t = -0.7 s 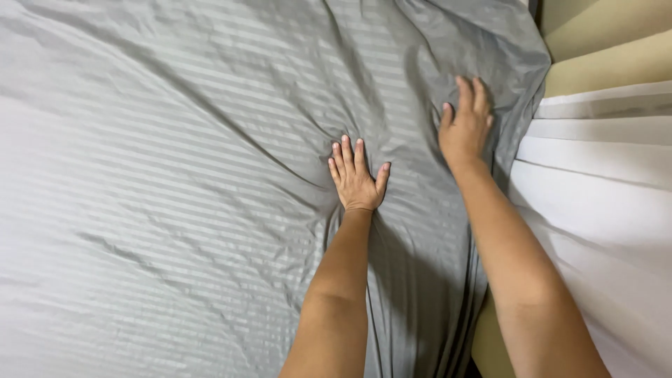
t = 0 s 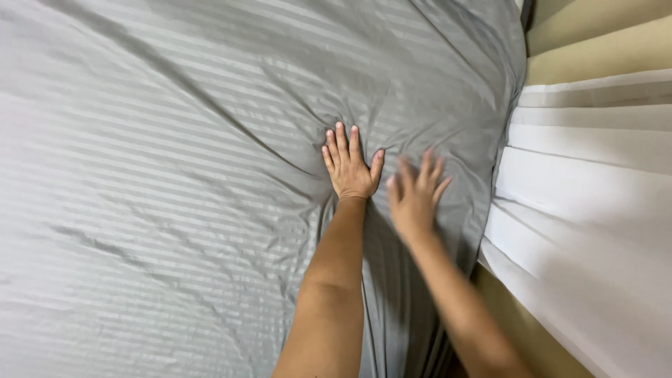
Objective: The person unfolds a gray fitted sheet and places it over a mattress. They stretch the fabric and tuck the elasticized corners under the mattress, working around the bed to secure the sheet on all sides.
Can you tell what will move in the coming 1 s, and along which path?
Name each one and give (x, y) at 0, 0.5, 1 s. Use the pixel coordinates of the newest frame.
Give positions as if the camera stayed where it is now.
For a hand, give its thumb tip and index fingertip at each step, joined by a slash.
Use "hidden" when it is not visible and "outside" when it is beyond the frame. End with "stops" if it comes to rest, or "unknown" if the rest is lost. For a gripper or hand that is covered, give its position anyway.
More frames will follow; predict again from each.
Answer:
gray striped fitted sheet: (262, 173) (235, 209) (164, 240)
left hand: (381, 150)/(352, 125) (337, 204)/(334, 184) (248, 273)/(233, 247)
right hand: (391, 181)/(404, 157) (361, 222)/(364, 201) (326, 241)/(329, 217)

